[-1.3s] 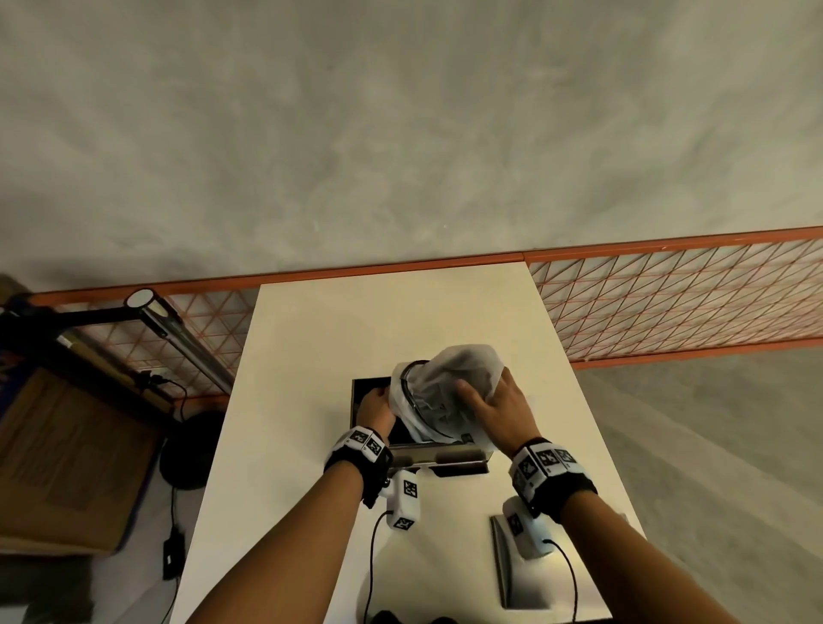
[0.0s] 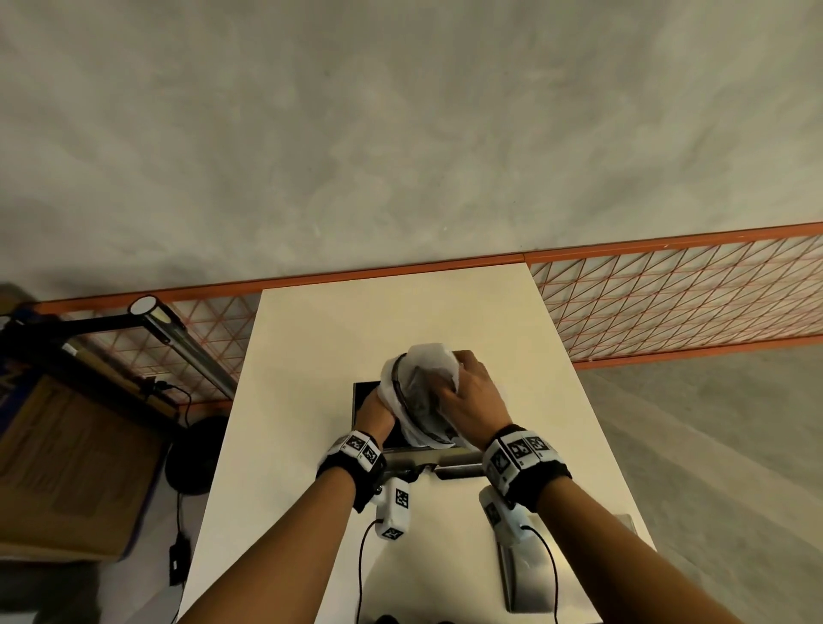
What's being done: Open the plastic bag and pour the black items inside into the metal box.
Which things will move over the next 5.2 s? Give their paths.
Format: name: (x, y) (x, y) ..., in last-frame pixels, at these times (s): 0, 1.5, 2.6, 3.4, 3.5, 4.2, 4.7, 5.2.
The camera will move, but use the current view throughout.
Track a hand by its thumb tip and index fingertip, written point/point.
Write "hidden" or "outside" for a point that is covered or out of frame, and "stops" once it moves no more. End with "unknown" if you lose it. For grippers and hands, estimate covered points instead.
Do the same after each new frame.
translucent white plastic bag: (419, 392) (418, 390) (430, 398) (429, 390) stops
left hand: (395, 404)/(400, 399) (432, 426)/(419, 391) (439, 445)/(411, 382) (420, 424)/(410, 388) (417, 431)/(408, 391) (427, 431)/(404, 377) (422, 422)/(418, 402) (434, 430)/(408, 381)
right hand: (436, 380)/(440, 368) (446, 384)/(433, 367) (434, 390)/(444, 385) (427, 379)/(447, 378) (442, 374)/(452, 381) (443, 373)/(443, 381) (419, 392)/(435, 373) (437, 417)/(448, 382)

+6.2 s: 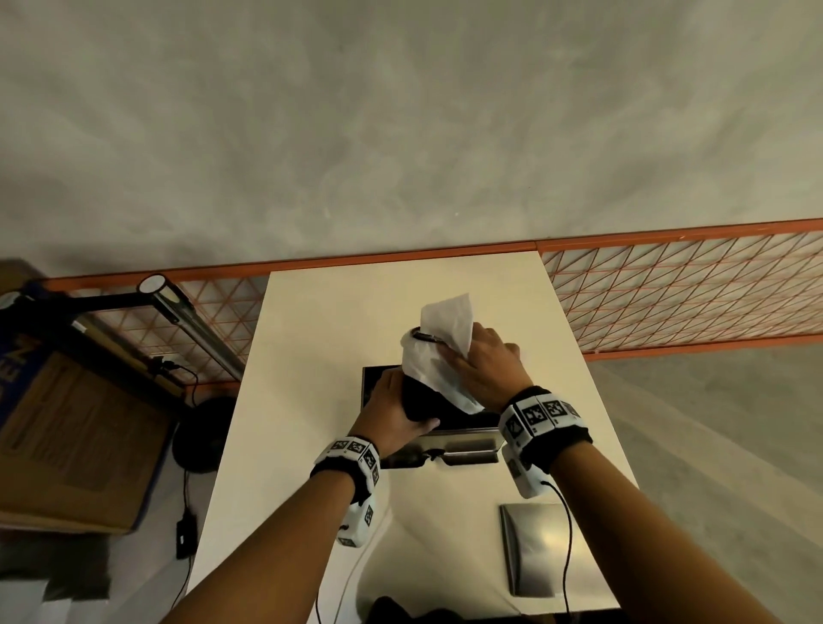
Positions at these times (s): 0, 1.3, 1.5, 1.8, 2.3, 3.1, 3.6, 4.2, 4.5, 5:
translucent white plastic bag: (438, 350) (443, 360) (439, 365) (453, 346) (459, 359) (456, 356) (455, 358) (455, 354) (508, 313) (454, 349)
bundle of black straws: (424, 399) (434, 407) (431, 409) (429, 397) (432, 403) (439, 405) (439, 407) (445, 406) (458, 391) (441, 404)
left hand: (438, 421)/(417, 374) (443, 433)/(420, 373) (443, 433)/(421, 372) (438, 415)/(423, 369) (434, 411)/(423, 376) (444, 431)/(421, 370) (427, 406)/(424, 374) (445, 410)/(435, 375) (443, 431)/(420, 372) (447, 433)/(417, 368)
right hand: (443, 343)/(453, 341) (440, 367)/(459, 352) (441, 376)/(455, 373) (453, 344)/(460, 347) (463, 372)/(468, 379) (461, 373)/(462, 366) (451, 375)/(465, 364) (454, 368)/(464, 369) (504, 319)/(509, 329) (453, 362)/(463, 361)

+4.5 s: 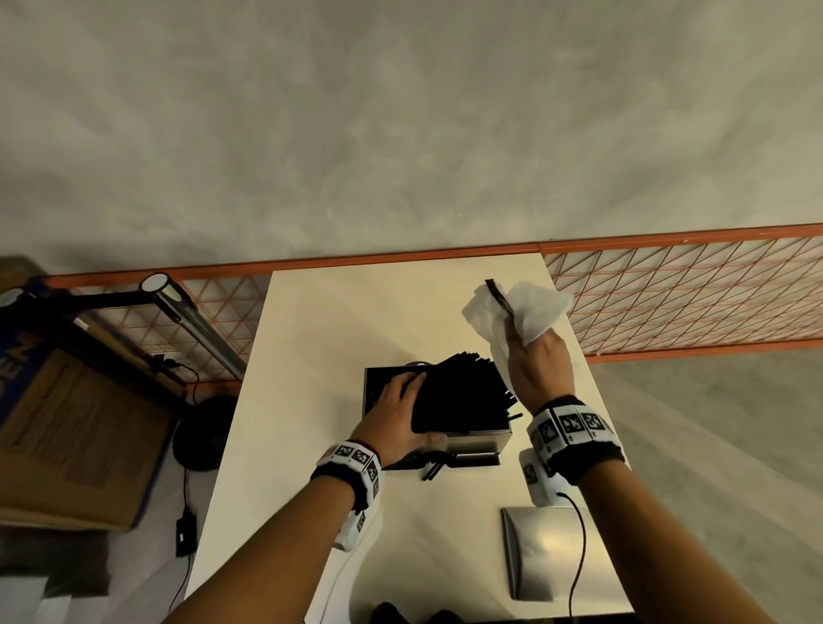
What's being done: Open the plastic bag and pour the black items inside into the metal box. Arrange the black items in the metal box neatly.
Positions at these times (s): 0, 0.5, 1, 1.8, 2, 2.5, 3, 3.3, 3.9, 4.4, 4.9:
translucent white plastic bag: (513, 316) (458, 351) (449, 370) (463, 312) (410, 361) (301, 434) (272, 530) (277, 551) (279, 542) (276, 504) (276, 504)
bundle of black straws: (460, 392) (443, 405) (439, 417) (452, 399) (455, 397) stops
left hand: (445, 433)/(422, 373) (449, 435)/(419, 369) (438, 408)/(419, 374) (419, 383)/(415, 366) (391, 353)/(400, 355) (258, 427)/(256, 413) (228, 539)/(256, 487) (236, 562)/(274, 542) (250, 506)/(257, 507) (409, 412)/(395, 378) (445, 435)/(419, 366)
right hand: (508, 322)/(512, 332) (456, 364)/(466, 363) (446, 389)/(443, 376) (469, 295)/(470, 316) (425, 324)/(415, 337) (370, 384)/(372, 366) (331, 510)/(337, 498) (328, 535)/(325, 519) (330, 519)/(313, 516) (408, 453)/(397, 453) (495, 397)/(505, 394)

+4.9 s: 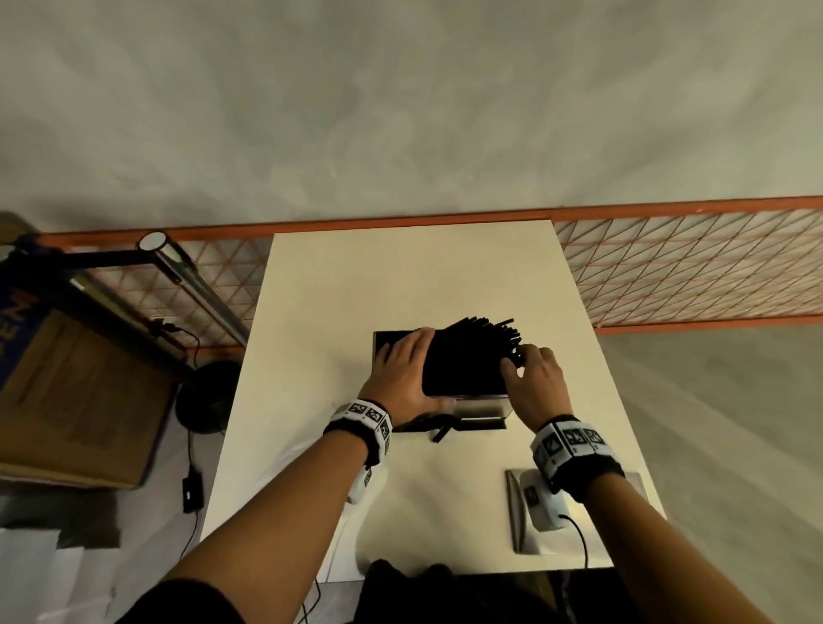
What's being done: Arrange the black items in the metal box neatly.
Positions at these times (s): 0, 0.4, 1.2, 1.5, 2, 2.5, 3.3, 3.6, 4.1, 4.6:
left hand: (456, 398)/(429, 330) (457, 395)/(429, 329) (455, 382)/(429, 329) (454, 383)/(429, 331) (454, 384)/(428, 332) (451, 385)/(428, 331) (453, 384)/(428, 330) (457, 386)/(427, 329) (457, 395)/(426, 329) (445, 373)/(429, 337)
right hand: (507, 362)/(516, 359) (484, 347)/(494, 355) (472, 395)/(472, 369) (481, 389)/(482, 376) (470, 398)/(466, 379) (456, 393)/(457, 369) (462, 398)/(459, 372) (475, 377)/(472, 372) (450, 357)/(450, 367) (513, 342)/(511, 345)

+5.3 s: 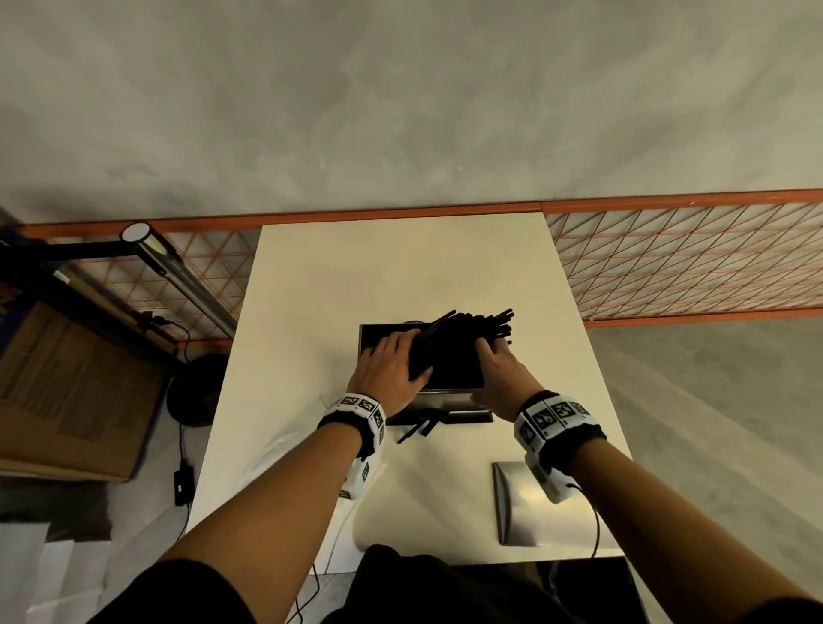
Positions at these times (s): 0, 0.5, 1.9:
left hand: (429, 367)/(414, 330) (441, 381)/(414, 327) (426, 361)/(408, 332)
right hand: (478, 391)/(477, 354) (452, 360)/(451, 344) (467, 377)/(466, 378)

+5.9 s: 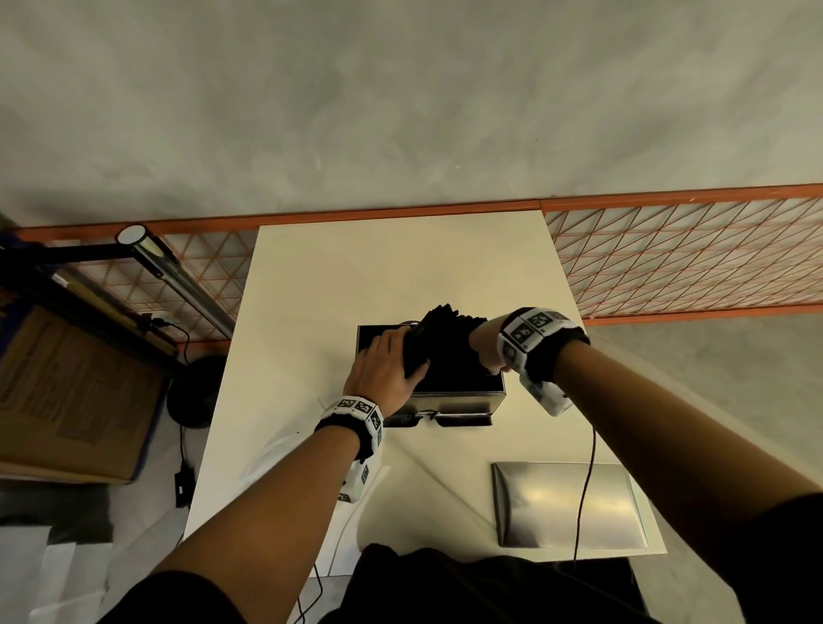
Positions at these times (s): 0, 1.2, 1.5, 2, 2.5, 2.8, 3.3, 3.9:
bundle of black straws: (447, 346) (463, 353) (455, 351) (449, 352) (450, 333) (460, 325) stops
open metal box: (431, 390) (431, 390) (431, 390) (431, 390) (432, 375) stops
few loose black straws: (424, 416) (424, 416) (424, 416) (424, 416) (424, 416) (424, 416) (411, 418) (416, 433)
left hand: (426, 362)/(407, 332) (425, 370)/(425, 328) (452, 379)/(443, 329) (440, 403)/(420, 324) (442, 379)/(413, 312) (442, 368)/(414, 307) stops
right hand: (495, 359)/(491, 351) (516, 334)/(521, 323) (479, 329)/(494, 311) (481, 327)/(505, 303) (494, 318)/(492, 310) (427, 418)/(429, 440) (415, 397)/(416, 410) (424, 418)/(413, 426)

